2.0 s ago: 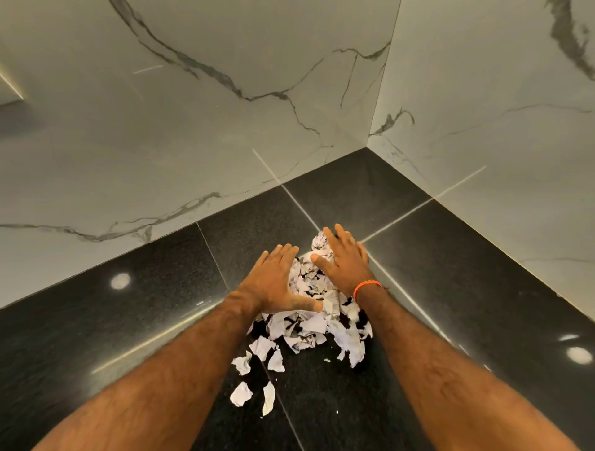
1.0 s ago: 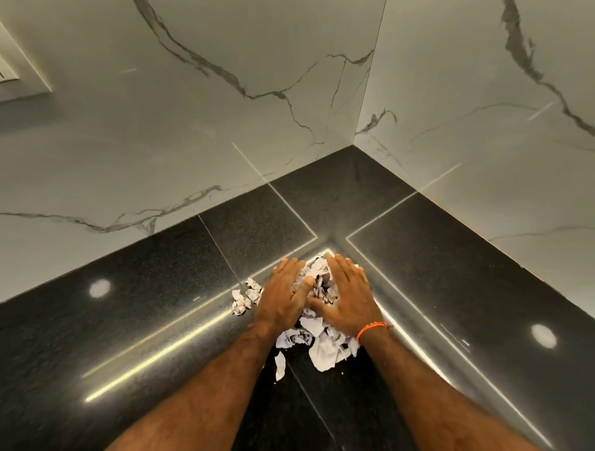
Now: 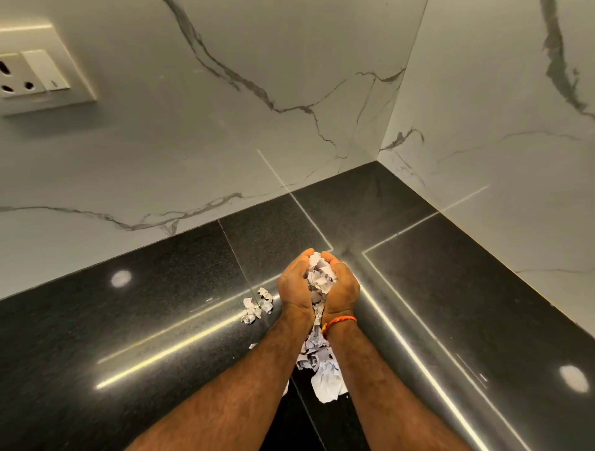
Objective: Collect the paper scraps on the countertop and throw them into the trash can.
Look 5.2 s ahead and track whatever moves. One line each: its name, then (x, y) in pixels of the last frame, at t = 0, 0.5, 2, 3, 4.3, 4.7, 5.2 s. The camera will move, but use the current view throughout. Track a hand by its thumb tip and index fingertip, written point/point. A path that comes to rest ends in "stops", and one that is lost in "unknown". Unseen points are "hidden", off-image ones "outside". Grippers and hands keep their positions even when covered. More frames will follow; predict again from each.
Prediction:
bunch of torn white paper scraps: (320, 276) (227, 284) outside outside outside outside hidden
left hand: (312, 260)/(316, 252) (196, 277)/(204, 270) unknown
right hand: (328, 263)/(321, 257) (214, 271)/(209, 270) outside outside outside outside outside

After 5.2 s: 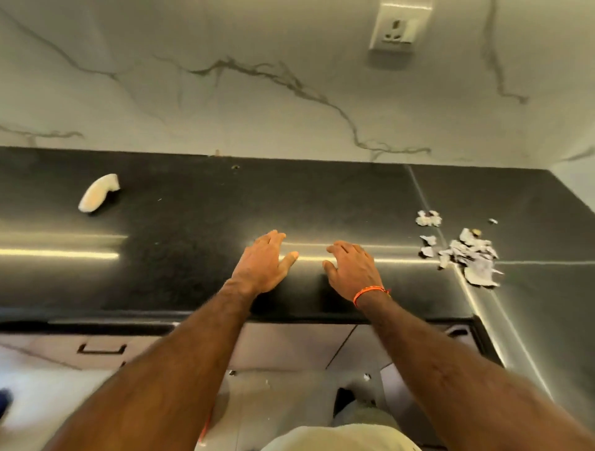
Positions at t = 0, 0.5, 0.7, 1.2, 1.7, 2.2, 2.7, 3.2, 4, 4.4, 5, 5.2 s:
smaller bunch of torn white paper scraps: (470, 255) (470, 255) (470, 255) (468, 231) (442, 226) (418, 228) (423, 232) (406, 219) (408, 203) (389, 210) (371, 209) (368, 211)
left hand: (295, 253)/(281, 233) (434, 251)/(418, 228) (464, 260)/(445, 230) (473, 243)/(444, 205) (444, 201)/(422, 192) (414, 195)/(409, 189) (415, 199)/(406, 197) (400, 203)/(405, 201) (414, 182)/(420, 189) (385, 190)/(392, 192) (364, 189)/(372, 190) (362, 190)/(371, 192)
right hand: (326, 262)/(329, 247) (446, 258)/(469, 243) (460, 260)/(493, 249) (481, 228)/(506, 226) (468, 208)/(465, 204) (423, 203)/(420, 193) (448, 208)/(445, 206) (416, 225)/(415, 215) (425, 184)/(406, 185) (433, 189)/(425, 190) (396, 195)/(399, 187) (384, 204)/(379, 199)

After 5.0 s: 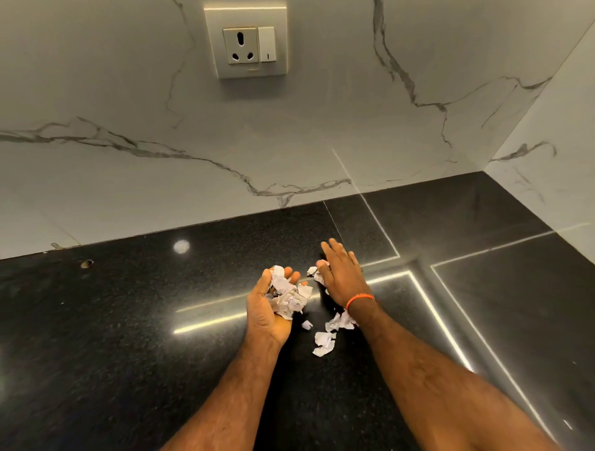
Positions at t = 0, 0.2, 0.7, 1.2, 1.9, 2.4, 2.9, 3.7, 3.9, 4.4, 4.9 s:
smaller bunch of torn white paper scraps: (289, 295) (285, 298) (270, 314) (269, 326) (278, 322) (268, 319) (238, 321) (270, 321) (276, 326) (284, 340) (294, 342)
left hand: (273, 273)/(284, 270) (270, 275)/(284, 271) (255, 291)/(270, 288) (254, 300)/(272, 301) (270, 300)/(282, 298) (253, 296)/(273, 295) (221, 301)/(241, 293) (248, 304)/(266, 292) (256, 309)/(272, 297) (267, 320)/(287, 311) (277, 320)/(298, 311)
right hand: (321, 262)/(324, 244) (306, 279)/(301, 267) (301, 361)/(323, 297) (299, 324)/(309, 326) (290, 290)/(278, 304) (322, 317)/(330, 303) (270, 320)/(277, 312) (324, 270)/(322, 281) (313, 291)/(316, 300) (312, 332)/(324, 327) (327, 331)/(339, 338)

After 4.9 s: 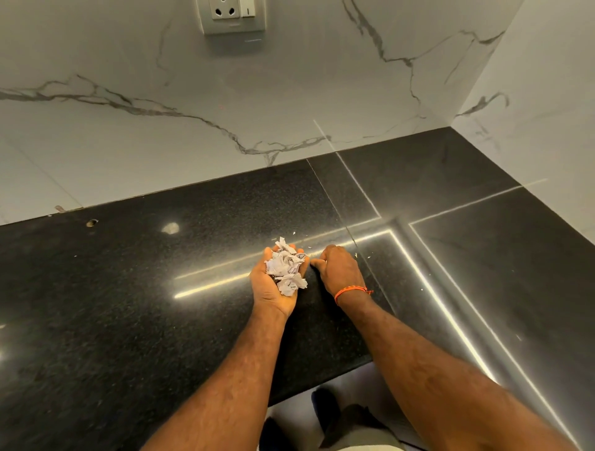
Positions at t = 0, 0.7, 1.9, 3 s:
smaller bunch of torn white paper scraps: (286, 268) (266, 266) outside outside
left hand: (271, 249)/(287, 244) (250, 250)/(267, 244) outside outside
right hand: (313, 260)/(323, 265) (295, 247)/(304, 254) outside outside

